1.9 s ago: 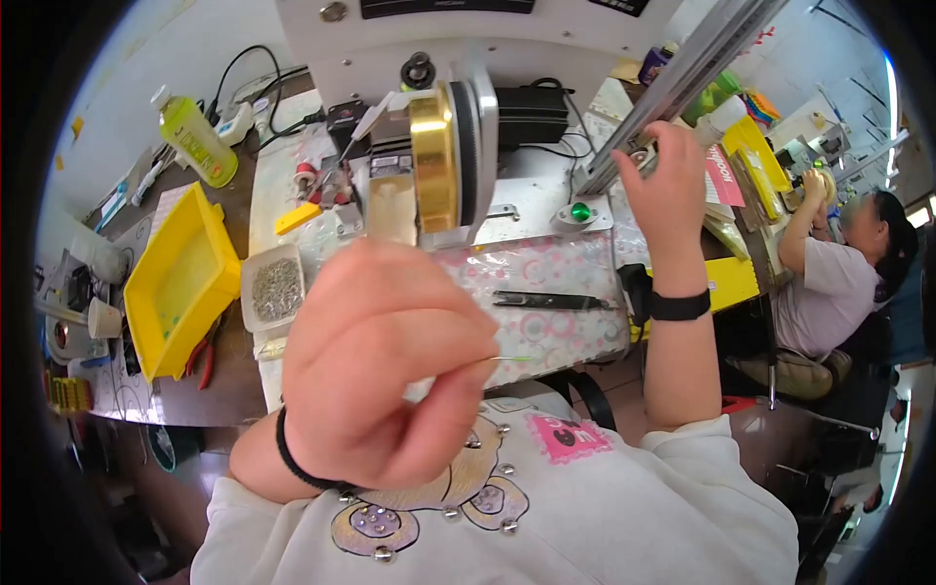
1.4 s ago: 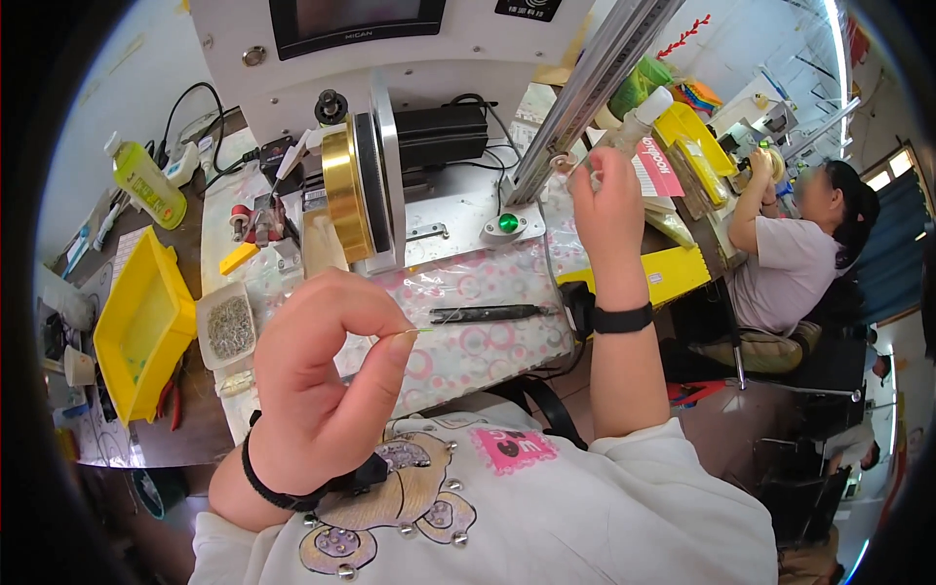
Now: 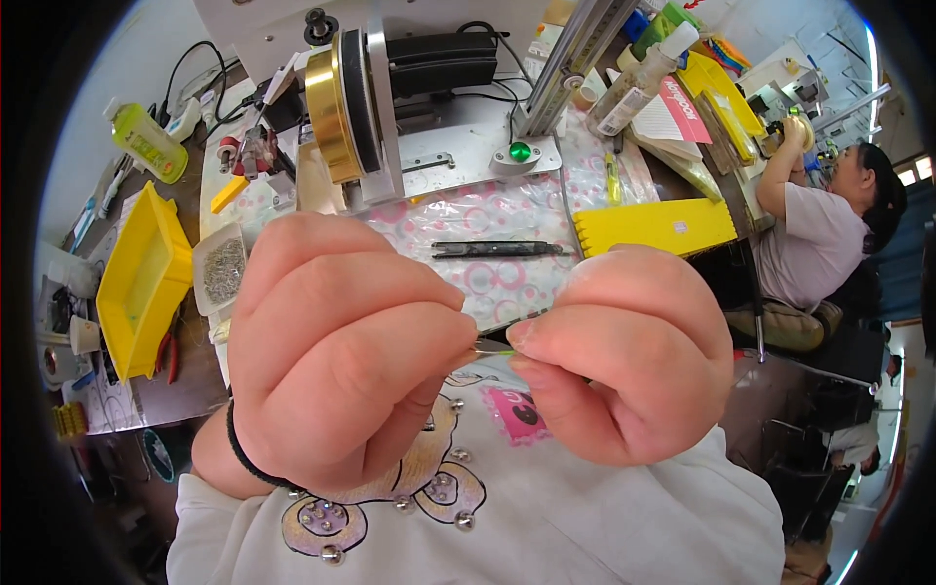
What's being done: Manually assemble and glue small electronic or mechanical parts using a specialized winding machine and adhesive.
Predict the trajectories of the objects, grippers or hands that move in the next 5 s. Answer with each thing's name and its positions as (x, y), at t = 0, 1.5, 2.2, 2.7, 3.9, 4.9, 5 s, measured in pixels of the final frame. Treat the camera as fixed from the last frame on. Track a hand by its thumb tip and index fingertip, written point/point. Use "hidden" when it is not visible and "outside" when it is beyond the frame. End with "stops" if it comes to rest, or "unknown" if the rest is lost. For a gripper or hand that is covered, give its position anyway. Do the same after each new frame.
fish hook with green thread wrapping: (493, 351) (575, 368) (558, 340) (665, 258) hidden hidden hidden
left hand: (462, 341)/(448, 319) (566, 350)/(552, 331) (522, 315)/(532, 309) (534, 253)/(537, 194) (594, 288)/(634, 255) stops

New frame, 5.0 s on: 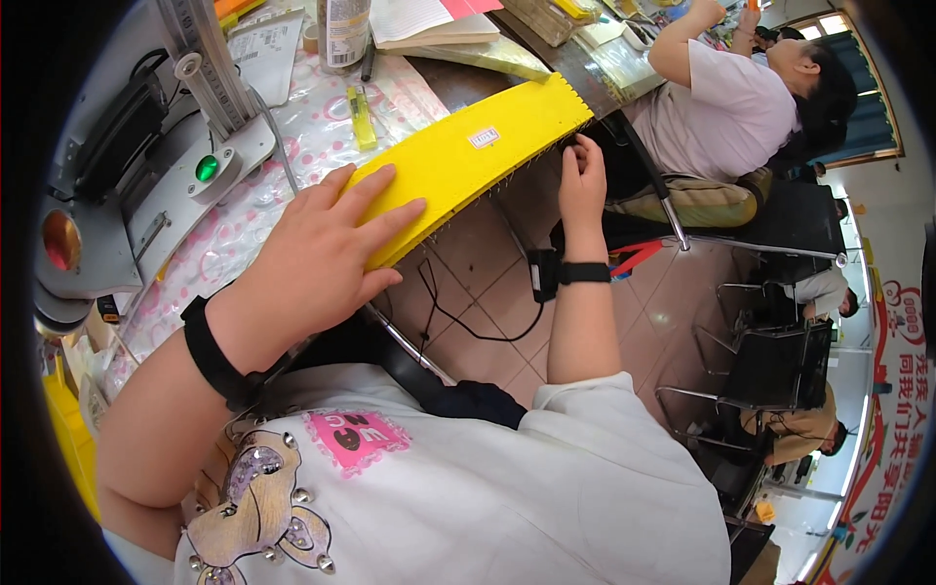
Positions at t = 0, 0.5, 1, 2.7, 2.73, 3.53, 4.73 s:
left hand: (381, 272)/(413, 204) (157, 340)/(186, 306) unknown
right hand: (567, 152)/(576, 141) (641, 249)/(640, 208) (138, 445)/(109, 429) (80, 407)/(79, 398) (81, 407)/(80, 397) (86, 418)/(81, 405) (95, 412)/(90, 397)

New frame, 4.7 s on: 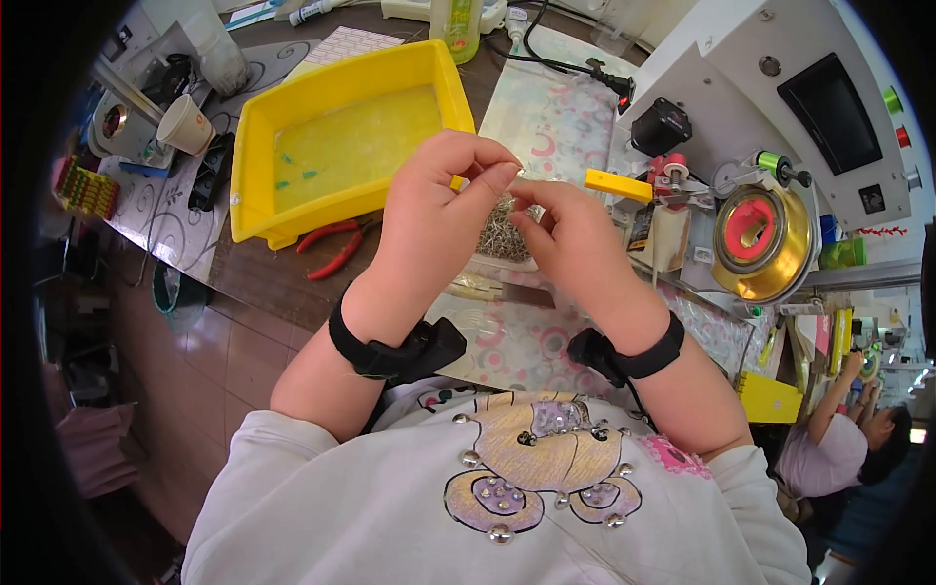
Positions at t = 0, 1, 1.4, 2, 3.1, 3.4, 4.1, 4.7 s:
small bare metal fish hook: (519, 171) (590, 194) (663, 203) (683, 211) (689, 194) (695, 191) stops
left hand: (503, 175)/(506, 168) (571, 209)/(570, 194) (339, 61)/(344, 51) (289, 95)/(318, 62) (558, 143)/(560, 99) (684, 176)/(694, 162) (688, 175)/(691, 169) (678, 178)/(699, 163)
right hand: (518, 217)/(521, 197) (608, 193)/(597, 205) (669, 213)/(660, 215) (693, 218)/(685, 224) (690, 201)/(684, 205) (691, 198)/(683, 205) (706, 189)/(694, 192) (689, 185)/(684, 187)

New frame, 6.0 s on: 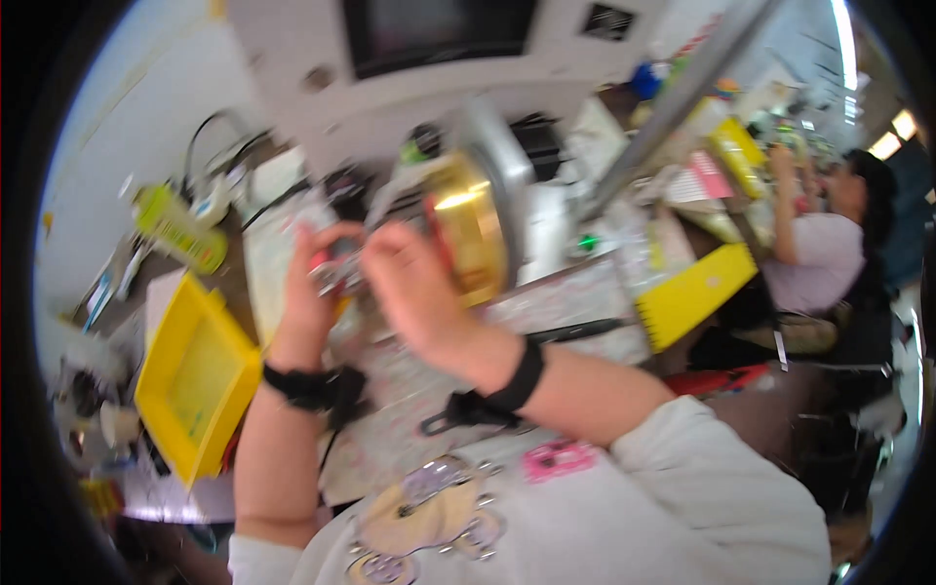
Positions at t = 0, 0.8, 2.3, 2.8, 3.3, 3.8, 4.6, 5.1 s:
left hand: (302, 220)/(363, 229) (346, 283)/(337, 228) outside (529, 458)/(509, 453) (517, 352)/(515, 364) (417, 331)/(414, 300) (381, 270)/(381, 277) (307, 263)/(305, 271)
right hand: (370, 252)/(373, 264) (725, 68)/(720, 64) (629, 358)/(608, 302) (736, 349)/(752, 286) (602, 338)/(595, 339) (605, 202)/(602, 206) (516, 218)/(503, 216) (505, 210)/(491, 201)

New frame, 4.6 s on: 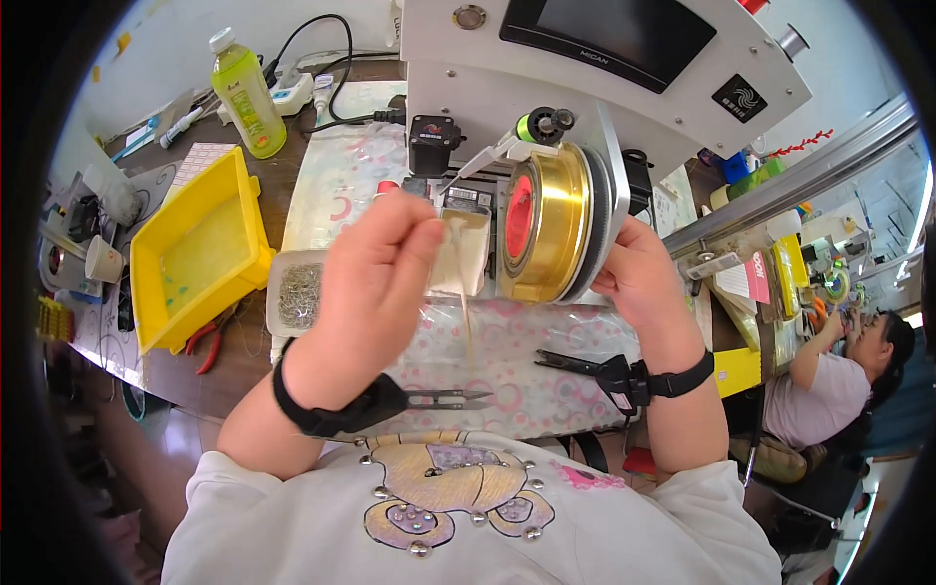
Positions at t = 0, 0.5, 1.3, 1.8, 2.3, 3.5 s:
left hand: (435, 227)/(432, 234) (359, 189)/(354, 197) (329, 190)/(344, 194) (325, 186)/(342, 187) (368, 200)/(373, 213) (432, 207)/(433, 209)
right hand: (578, 236)/(565, 229) (570, 224)/(560, 210) (714, 257)/(709, 260) (687, 256)/(686, 258) (750, 445)/(754, 440) (518, 146)/(526, 98)

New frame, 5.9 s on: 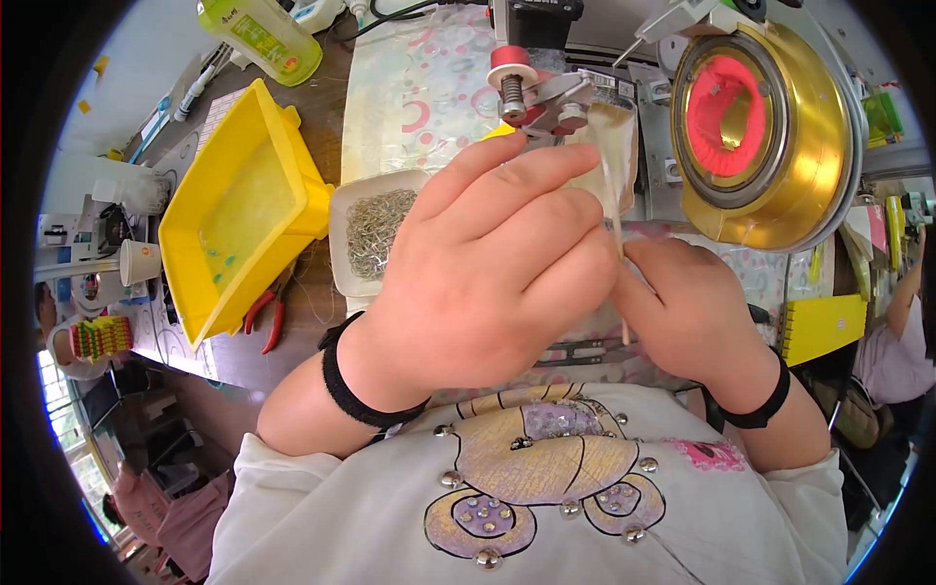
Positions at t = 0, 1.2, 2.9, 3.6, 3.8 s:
thin wooden glue stick: (616, 234) hidden hidden (597, 251) (597, 251)
left hand: (560, 262)/(569, 243) (561, 248)/(569, 246) (555, 241)/(555, 249) (457, 52)/(461, 63) (468, 60)/(470, 73)
right hand: (628, 309)/(619, 273) (652, 281)/(632, 230) (765, 344)/(779, 301) (737, 338)/(749, 298) (723, 334)/(743, 291)

